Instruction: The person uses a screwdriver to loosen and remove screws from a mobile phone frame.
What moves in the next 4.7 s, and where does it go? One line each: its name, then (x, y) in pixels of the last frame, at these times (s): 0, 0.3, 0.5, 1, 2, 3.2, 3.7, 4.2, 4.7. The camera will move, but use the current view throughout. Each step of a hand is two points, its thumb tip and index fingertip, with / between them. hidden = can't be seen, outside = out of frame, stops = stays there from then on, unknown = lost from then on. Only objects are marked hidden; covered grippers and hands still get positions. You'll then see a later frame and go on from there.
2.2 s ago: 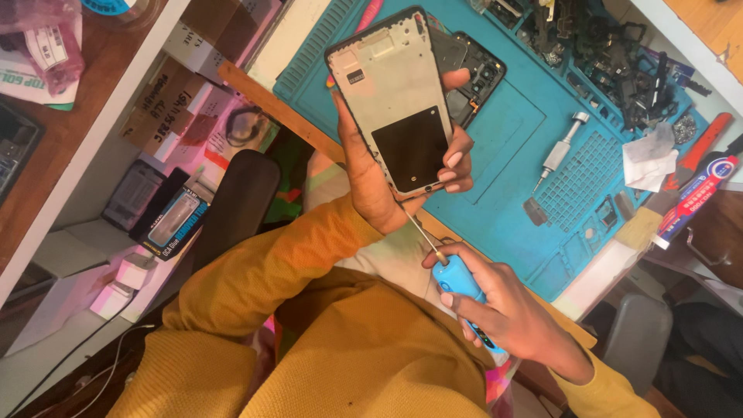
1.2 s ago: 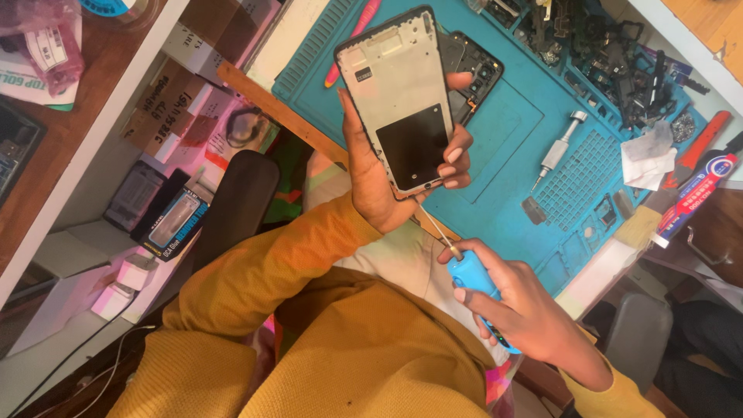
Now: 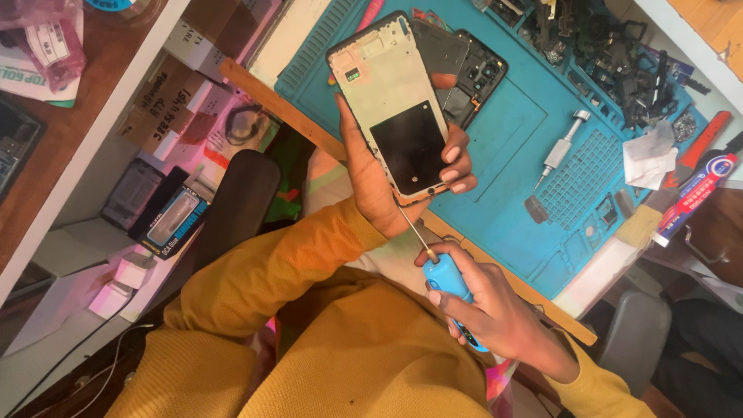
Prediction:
silver phone frame with black patch: (392, 108) (393, 107) (390, 108) (386, 109) (391, 112) (381, 99) (372, 100) (369, 97) (377, 98)
left hand: (329, 90)/(450, 82) (330, 90)/(448, 83) (327, 93)/(441, 84) (325, 96)/(439, 96) (329, 97)/(446, 103) (311, 96)/(432, 63) (306, 97)/(419, 66) (304, 92)/(412, 42) (328, 105)/(415, 59)
right hand: (436, 298)/(423, 267) (439, 298)/(429, 269) (437, 296)/(426, 269) (437, 298)/(424, 270) (435, 296)/(424, 267) (450, 295)/(427, 250) (447, 293)/(431, 257) (438, 307)/(420, 268) (432, 293)/(417, 257)

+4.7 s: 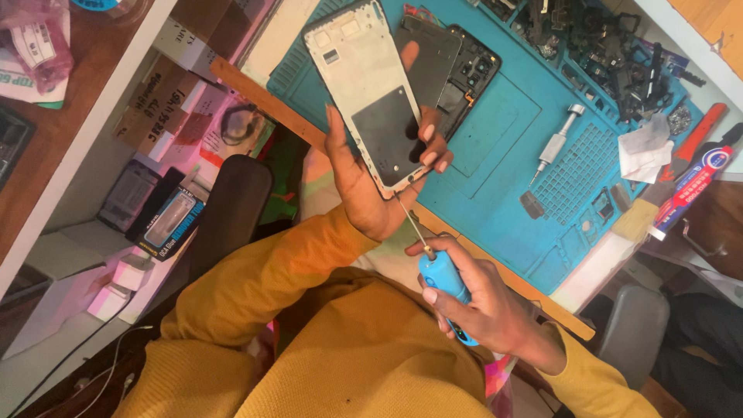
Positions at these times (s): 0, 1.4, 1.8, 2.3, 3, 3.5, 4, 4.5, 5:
silver phone frame with black patch: (368, 98) (368, 96) (368, 96) (370, 96) (368, 94) (387, 97) (395, 100) (377, 96) (345, 132)
blue electric screwdriver: (448, 294) (453, 291) (453, 291) (453, 291) (470, 282) (479, 275) (483, 274) (479, 282) (497, 283)
left hand: (318, 105)/(406, 57) (312, 104)/(413, 57) (312, 104)/(413, 57) (315, 101)/(413, 56) (309, 99)/(413, 54) (329, 95)/(433, 64) (334, 87)/(443, 71) (315, 93)/(423, 61) (453, 182)/(394, 80)
right hand: (427, 292)/(413, 256) (433, 287)/(423, 252) (431, 286)/(422, 251) (431, 288)/(422, 252) (450, 269)/(443, 238) (458, 265)/(449, 233) (459, 266)/(454, 231) (457, 274)/(446, 239) (484, 279)/(469, 236)

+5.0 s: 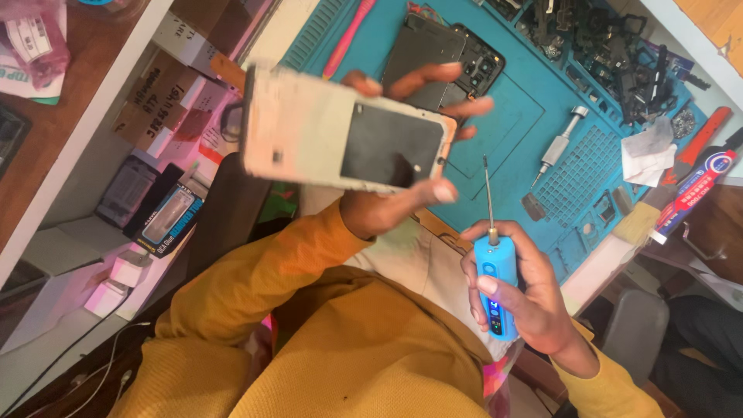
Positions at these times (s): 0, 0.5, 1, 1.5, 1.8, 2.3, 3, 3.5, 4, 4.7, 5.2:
silver phone frame with black patch: (346, 131) (361, 183) (352, 181) (344, 179) (344, 178) (355, 181) (476, 176) (482, 189) (478, 197) (488, 177) (488, 177)
blue electric screwdriver: (497, 284) (485, 286) (481, 289) (464, 297) (463, 296) (471, 290) (565, 252) (561, 251) (539, 263) (515, 273) (503, 283)
left hand: (455, 184)/(397, 80) (463, 250)/(408, 141) (456, 248)/(404, 132) (449, 214)/(442, 132) (458, 226)/(436, 130) (465, 240)/(449, 135) (489, 202)/(490, 165) (482, 193)/(478, 93) (470, 199)/(463, 134) (523, 203)/(543, 196) (497, 206)/(523, 195)
right hand: (483, 281)/(469, 237) (470, 282)/(459, 241) (467, 284)/(456, 247) (452, 290)/(437, 247) (451, 290)/(439, 250) (459, 286)/(448, 245) (558, 230)/(572, 196) (555, 224)/(561, 190) (582, 224)/(527, 211) (495, 265)/(516, 228) (483, 279)/(513, 236)

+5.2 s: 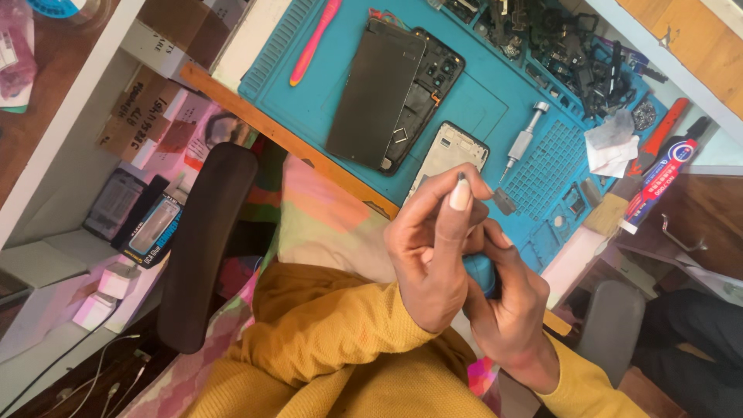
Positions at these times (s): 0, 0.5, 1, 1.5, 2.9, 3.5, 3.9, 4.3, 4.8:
silver phone frame with black patch: (448, 165) (448, 165) (448, 165) (448, 165) (448, 165) (448, 165) (448, 165) (448, 165) (464, 170)
blue electric screwdriver: (478, 273) (476, 277) (503, 251) (511, 228) (522, 258) (560, 244) (719, 307) (704, 230) (528, 211)
left hand: (458, 194)/(483, 183) (446, 194)/(465, 191) (449, 186)/(447, 169) (394, 221)/(395, 212) (453, 275)/(480, 258) (494, 248)/(495, 206) (475, 158)/(456, 159) (467, 149)/(449, 150) (471, 150)/(458, 146)
right hand: (460, 270)/(485, 226) (452, 272)/(474, 236) (472, 246)/(490, 212) (492, 217)/(476, 202) (496, 251)/(516, 226) (514, 245)/(539, 226) (613, 224)/(643, 207) (574, 215)/(602, 205) (481, 195)/(504, 176)

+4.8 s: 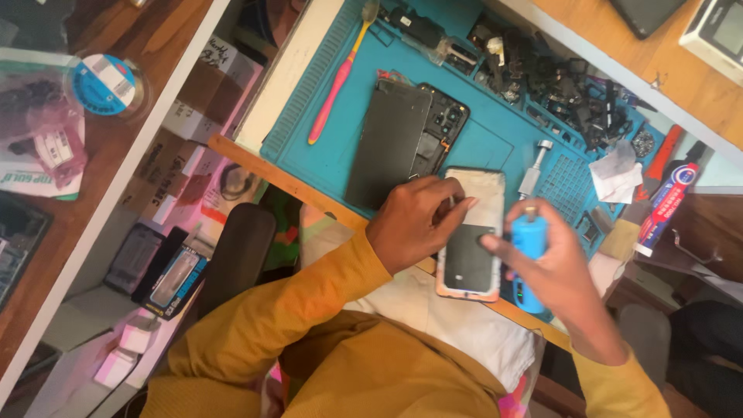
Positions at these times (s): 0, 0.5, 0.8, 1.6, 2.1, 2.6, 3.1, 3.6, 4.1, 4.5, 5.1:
silver phone frame with black patch: (470, 233) (463, 210) (394, 135) (393, 147) (380, 137) (382, 138) (382, 142) (377, 146) (377, 148) (379, 144) (379, 142)
blue electric screwdriver: (529, 255) (526, 280) (475, 315) (462, 333) (462, 329) (468, 326) (478, 325) (482, 318) (482, 318) (472, 320) (471, 323)
left hand: (473, 203)/(461, 199) (455, 193)/(494, 202) (400, 134)/(417, 95) (421, 162)/(431, 105) (405, 151)/(413, 92) (408, 156)/(417, 88) (446, 185)/(431, 109) (453, 204)/(437, 147) (438, 179)/(440, 140) (442, 181)/(437, 123) (431, 171)/(438, 117)
right hand: (484, 242)/(505, 223) (508, 249)/(523, 233) (470, 303)/(463, 256) (447, 322)/(427, 279) (443, 315)/(430, 283) (449, 314)/(435, 277) (459, 313)/(445, 274) (463, 307)/(454, 269) (459, 304)/(454, 270) (453, 313)/(438, 262) (447, 313)/(434, 263)

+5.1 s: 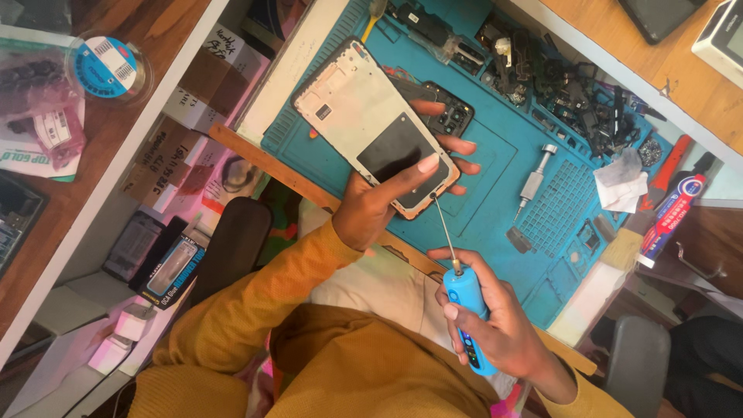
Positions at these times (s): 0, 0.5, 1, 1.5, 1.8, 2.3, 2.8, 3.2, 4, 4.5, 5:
silver phone frame with black patch: (375, 128) (376, 131) (375, 129) (378, 134) (380, 134) (390, 135) (404, 142) (407, 146) (395, 137) (391, 133) (404, 145)
blue electric screwdriver: (469, 317) (468, 318) (470, 315) (474, 312) (475, 311) (478, 309) (476, 309) (476, 309) (483, 308) stops
left hand: (430, 160)/(439, 105) (434, 161)/(442, 108) (410, 139)/(438, 102) (421, 150)/(446, 113) (419, 149)/(446, 115) (410, 136)/(451, 122) (410, 134)/(462, 136) (409, 135)/(460, 144) (398, 124)/(448, 131) (393, 122)/(447, 127) (403, 131)/(445, 136)
right hand: (445, 306)/(434, 255) (444, 305)/(434, 259) (446, 303)/(438, 255) (452, 299)/(443, 251) (455, 297)/(446, 249) (457, 295)/(447, 247) (456, 296)/(446, 246) (455, 297)/(446, 248) (463, 300)/(451, 247) (460, 300)/(444, 251) (461, 296)/(448, 252)

